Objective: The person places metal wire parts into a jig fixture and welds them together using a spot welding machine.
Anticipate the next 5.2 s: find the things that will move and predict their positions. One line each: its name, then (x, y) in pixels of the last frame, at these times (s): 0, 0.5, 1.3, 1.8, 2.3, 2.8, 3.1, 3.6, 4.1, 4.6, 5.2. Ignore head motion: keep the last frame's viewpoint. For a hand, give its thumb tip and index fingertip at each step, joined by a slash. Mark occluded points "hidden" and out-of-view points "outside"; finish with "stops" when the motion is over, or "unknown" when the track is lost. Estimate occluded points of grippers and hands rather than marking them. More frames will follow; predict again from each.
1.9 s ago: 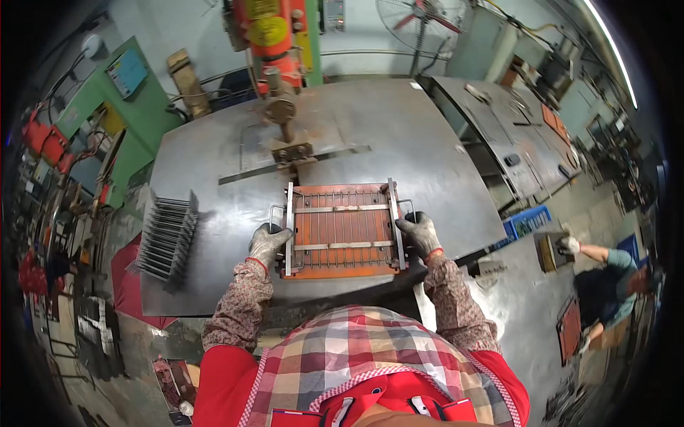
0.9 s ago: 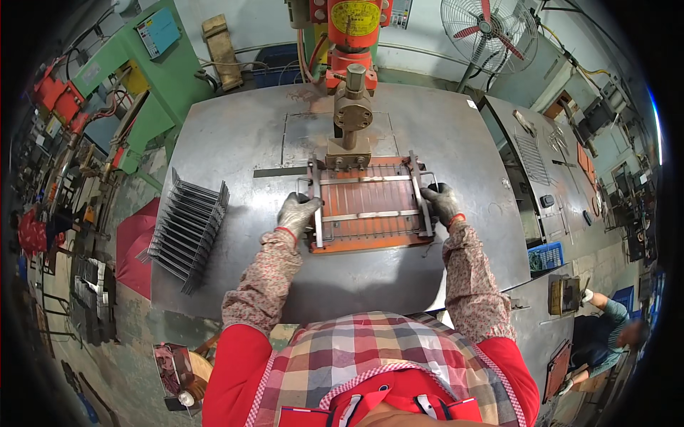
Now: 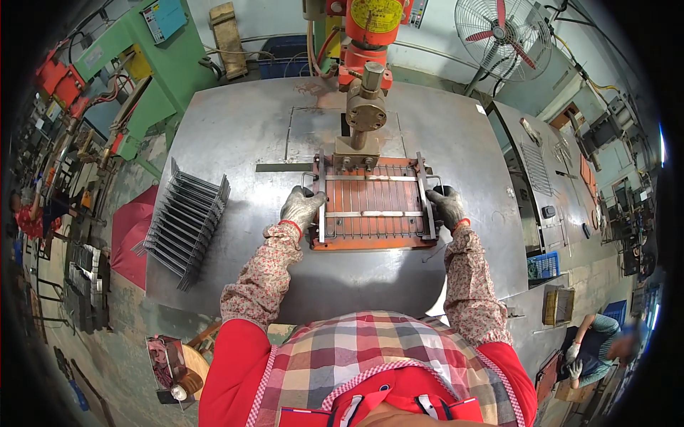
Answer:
orange jig plate with handles: (373, 203) (353, 207) (328, 198) (367, 204) (356, 214) (363, 205) (374, 206) (332, 207) (334, 209) (360, 246) (360, 239)
ladder-shaped metal clamp frame: (373, 195) (355, 199) (331, 190) (370, 200) (359, 209) (364, 198) (375, 200) (334, 200) (336, 203) (377, 242) (485, 225)
wire grid rack: (373, 200) (354, 204) (329, 195) (367, 203) (357, 212) (363, 202) (374, 204) (332, 205) (334, 207) (359, 242) (360, 237)
left hand: (324, 197)/(309, 198) (304, 198)/(293, 202) (260, 191)/(264, 194) (316, 204)/(305, 189) (290, 209)/(286, 214) (315, 206)/(296, 207) (327, 206)/(307, 207) (274, 203)/(266, 206) (275, 208)/(267, 212) (298, 210)/(281, 211) (304, 201)/(288, 204)
right hand: (429, 191)/(432, 193) (410, 193)/(417, 195) (385, 183)/(402, 171) (419, 202)/(445, 184) (415, 209)/(426, 206) (415, 186)/(426, 182) (426, 190)/(431, 192) (383, 189)/(396, 189) (388, 196)/(403, 194) (435, 233)/(437, 210) (517, 235)/(529, 232)

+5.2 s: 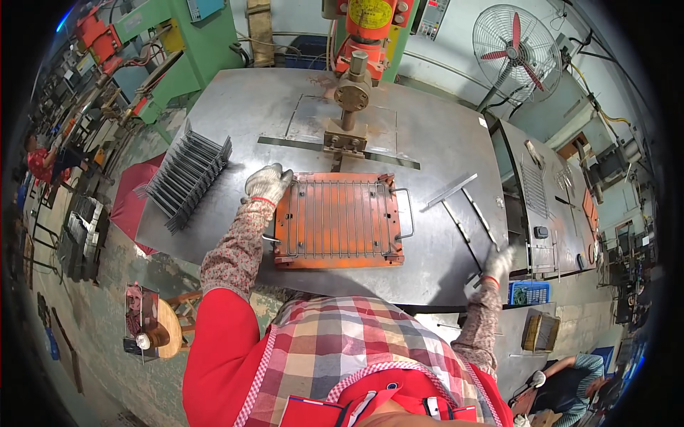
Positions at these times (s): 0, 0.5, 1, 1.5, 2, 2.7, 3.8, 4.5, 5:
orange jig plate with handles: (339, 220) (335, 225) (341, 229) (333, 226) (334, 230) (326, 228) (328, 223) (332, 222) (335, 223)
wire grid rack: (340, 218) (334, 224) (342, 226) (333, 224) (334, 227) (327, 225) (331, 222) (333, 221) (162, 186)
left hand: (290, 173)/(276, 175) (283, 172)/(275, 178) (295, 177)/(284, 175) (285, 175)/(278, 174) (279, 174)/(274, 166) (273, 191)/(266, 181) (277, 222)/(279, 221) (307, 224)/(309, 225) (154, 195)/(160, 195)
right hand: (500, 242)/(512, 240) (379, 179)/(389, 164) (384, 171)/(393, 160) (382, 169)/(387, 157) (381, 170)/(387, 159) (383, 166)/(386, 153) (380, 187)/(385, 184) (379, 178)/(383, 181) (389, 180)/(393, 178)

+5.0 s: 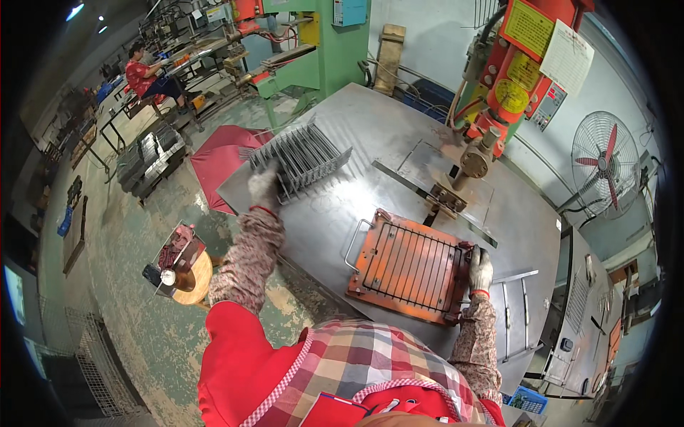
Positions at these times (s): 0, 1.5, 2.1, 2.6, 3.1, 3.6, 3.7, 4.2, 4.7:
orange jig plate with handles: (411, 266) (412, 265) (410, 315) outside outside outside outside outside outside
wire grid rack: (284, 157) (312, 155) hidden hidden hidden hidden hidden hidden hidden
left hand: (275, 160)/(278, 163) (380, 196)/(383, 171) (364, 243)/(363, 246) (446, 386)/(441, 394) (444, 422)/(437, 424) (438, 426)/outside outside outside outside
right hand: (475, 250)/(477, 249) (466, 257)/(479, 253) (438, 338)/(453, 338) outside outside outside outside outside outside

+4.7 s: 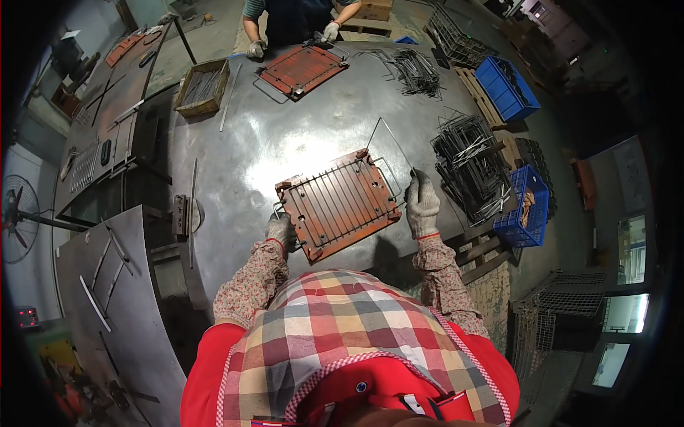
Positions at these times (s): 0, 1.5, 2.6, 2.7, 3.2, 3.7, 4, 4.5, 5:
orange jig plate with handles: (338, 205) (350, 189) (318, 65) stops
red-brown jig plate with handles: (302, 70) (249, 133) (260, 226) (258, 234) (242, 238) (253, 232) stops
ladder-shaped metal clamp frame: (107, 275) (107, 275) (111, 283) (125, 278) (261, 221) (262, 228) stops
bent wire frame: (383, 163) (350, 186) hidden hidden hidden hidden hidden hidden hidden
left hand: (285, 211)/(285, 216) (243, 165)/(253, 169) (256, 256)/(256, 254) (243, 255)/(248, 257) (223, 251)/(229, 253) (230, 254)/(226, 257) (236, 254)/(231, 259) stops
right hand: (416, 180)/(417, 170) (347, 250)/(351, 245) (147, 251)/(151, 235) (170, 238)/(174, 232) (327, 203)/(329, 198) (312, 207)/(323, 199) (309, 204)/(319, 198) (310, 199)/(319, 193) (311, 199)/(320, 194)

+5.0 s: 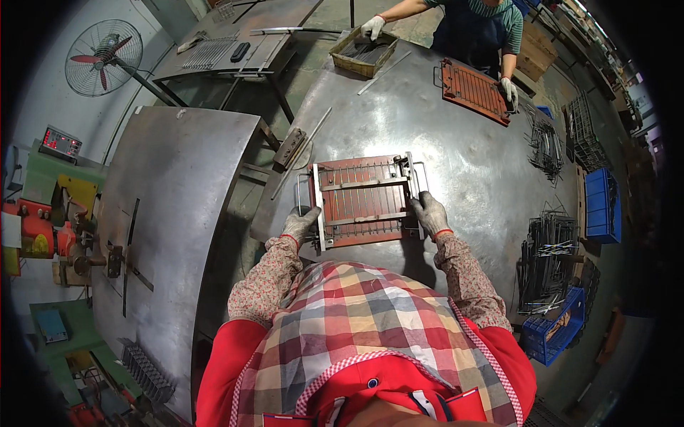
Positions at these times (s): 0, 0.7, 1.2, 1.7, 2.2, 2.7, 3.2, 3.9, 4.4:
red-brown jig plate with handles: (363, 201) (365, 201) (364, 201) (361, 201) (361, 201) (364, 201) (311, 199) (168, 260) (158, 257)
ladder-shaped metal clamp frame: (366, 201) (367, 202) (366, 202) (366, 201) (366, 202) (366, 200) (309, 198) (165, 260) (153, 256)
left hand: (317, 210)/(312, 213) (316, 240)/(306, 240) (316, 156)/(310, 153) (314, 166)/(312, 164) (319, 163)/(306, 160) (318, 216)/(307, 218) (264, 237)/(260, 237) (162, 299)/(163, 308) (149, 295)/(151, 303)
right hand: (413, 202)/(422, 202) (416, 204)/(422, 201) (415, 207)/(421, 204) (414, 207)/(420, 204) (412, 204)/(419, 204) (416, 192)/(431, 179) (368, 172)/(383, 165) (174, 213)/(184, 196) (163, 212)/(172, 198)

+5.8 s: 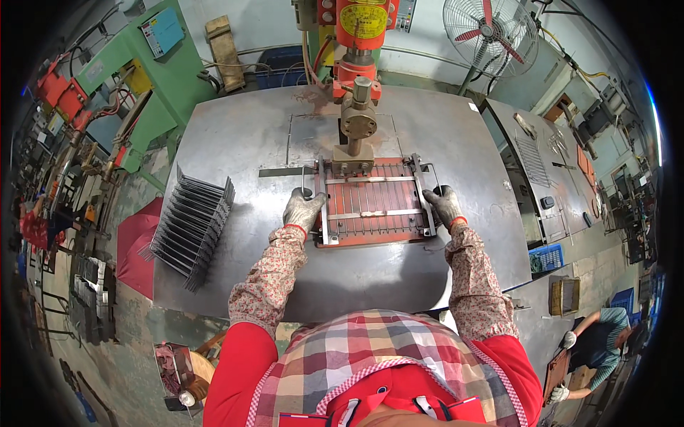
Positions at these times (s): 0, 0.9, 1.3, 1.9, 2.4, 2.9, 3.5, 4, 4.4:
red-brown jig plate with handles: (373, 201) (332, 203) (327, 190) (362, 207) (357, 202) (372, 203) (333, 205) (347, 221) (366, 245)
ladder-shaped metal clamp frame: (374, 196) (332, 199) (326, 189) (363, 200) (357, 194) (372, 195) (333, 196) (344, 211) (374, 237)
left hand: (324, 197)/(306, 195) (270, 189)/(267, 193) (280, 211)/(287, 213) (301, 183)/(295, 180) (305, 202)/(287, 195) (325, 201)/(308, 197) (278, 202)/(269, 201) (290, 225)/(281, 225) (308, 207)/(290, 207)
right hand: (426, 192)/(434, 195) (385, 198)/(398, 200) (384, 173)/(402, 153) (421, 203)/(440, 192) (408, 189)/(424, 181) (423, 192)/(435, 188) (384, 195)/(401, 191) (399, 210)/(418, 194) (430, 228)/(435, 207)

